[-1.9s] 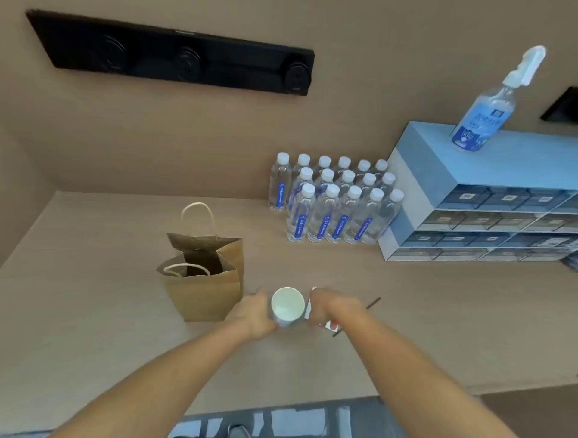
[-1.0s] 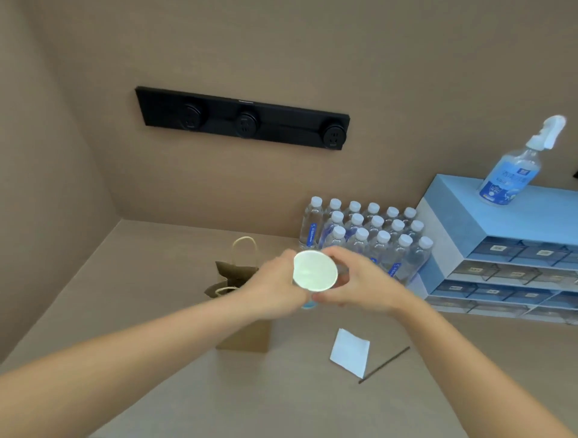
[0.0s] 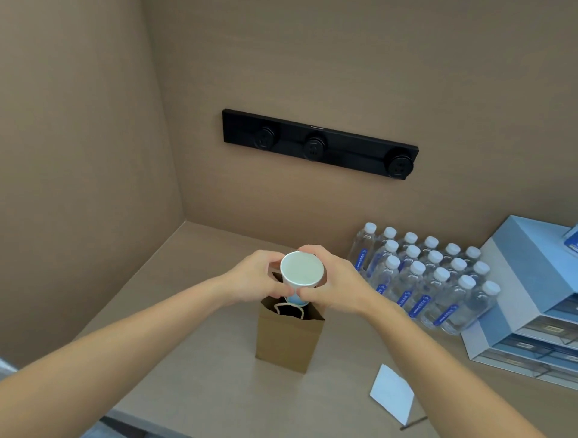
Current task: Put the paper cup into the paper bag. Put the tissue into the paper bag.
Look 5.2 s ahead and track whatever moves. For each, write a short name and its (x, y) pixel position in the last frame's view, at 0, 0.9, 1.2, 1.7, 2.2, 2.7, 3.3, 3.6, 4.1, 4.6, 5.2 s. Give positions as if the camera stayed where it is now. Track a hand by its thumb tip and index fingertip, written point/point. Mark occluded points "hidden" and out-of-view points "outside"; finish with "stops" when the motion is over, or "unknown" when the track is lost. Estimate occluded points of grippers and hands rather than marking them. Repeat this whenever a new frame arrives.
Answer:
white and blue paper cup: (301, 275) (304, 281) (309, 283) (293, 304) (283, 315) hidden hidden hidden (284, 326) stops
white tissue: (393, 394) (393, 394) (393, 394) (393, 394) (393, 394) (393, 394) (393, 394) (393, 394) (385, 381) (369, 381) (312, 280)
left hand: (293, 293)/(301, 275) (284, 293)/(297, 283) (259, 313)/(284, 301) (261, 329)/(273, 310) (260, 332)/(259, 308) (267, 333)/(264, 316) (266, 294)/(265, 288) (249, 337)/(247, 329) (240, 348)/(229, 329) stops
right hand: (299, 292)/(299, 250) (299, 297)/(306, 265) (306, 298)/(312, 266) (295, 321)/(301, 285) (289, 321)/(292, 311) (273, 323)/(278, 315) (288, 306)/(290, 305) (355, 314)/(349, 316) (382, 386)/(386, 365) (377, 378)/(380, 376) (331, 281)/(320, 278)

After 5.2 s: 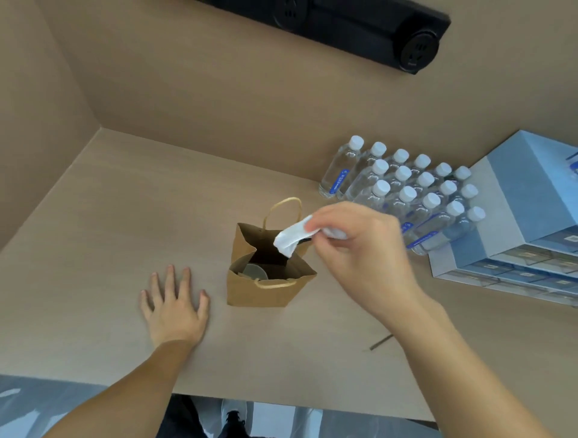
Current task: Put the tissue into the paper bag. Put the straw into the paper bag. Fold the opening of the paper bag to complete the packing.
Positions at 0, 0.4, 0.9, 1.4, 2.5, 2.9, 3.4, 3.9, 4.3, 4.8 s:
white tissue: (298, 235) (264, 269) (268, 270) (271, 270) (271, 270) (271, 270) (271, 270) (271, 270) hidden hidden
thin dark straw: (384, 340) (384, 340) (384, 340) (384, 340) (362, 257) (311, 216) hidden hidden hidden hidden
brown paper bag: (266, 269) (266, 269) (266, 269) (266, 269) (266, 269) (266, 269) (266, 269) (269, 276) stops
left hand: (201, 291)/(184, 270) (200, 292)/(184, 271) (200, 293)/(184, 272) (200, 292)/(184, 271) (202, 291)/(185, 272) (201, 289)/(184, 269) (202, 290)/(185, 270) (225, 281)/(247, 260) (232, 265)/(249, 267) (253, 260)/(258, 245)
right hand: (323, 233)/(308, 230) (274, 261)/(275, 266) (276, 279)/(279, 283) (323, 222)/(300, 231) (352, 263)/(361, 262) (301, 233)/(301, 232) (306, 245)/(301, 244) (303, 291)/(289, 267) (302, 273)/(313, 273) (276, 270)/(277, 252)

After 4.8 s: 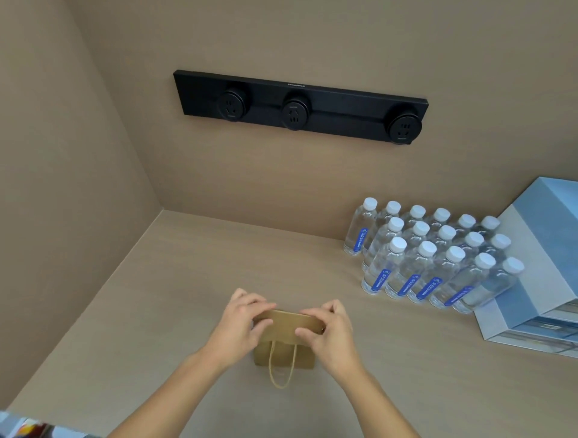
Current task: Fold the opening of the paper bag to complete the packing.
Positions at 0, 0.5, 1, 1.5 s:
left hand: (272, 319)/(278, 305) (269, 326)/(267, 318) (270, 337)/(270, 327) (273, 331)/(273, 323)
right hand: (296, 330)/(295, 312) (303, 329)/(310, 335) (298, 341)/(296, 336) (299, 333)/(297, 334)

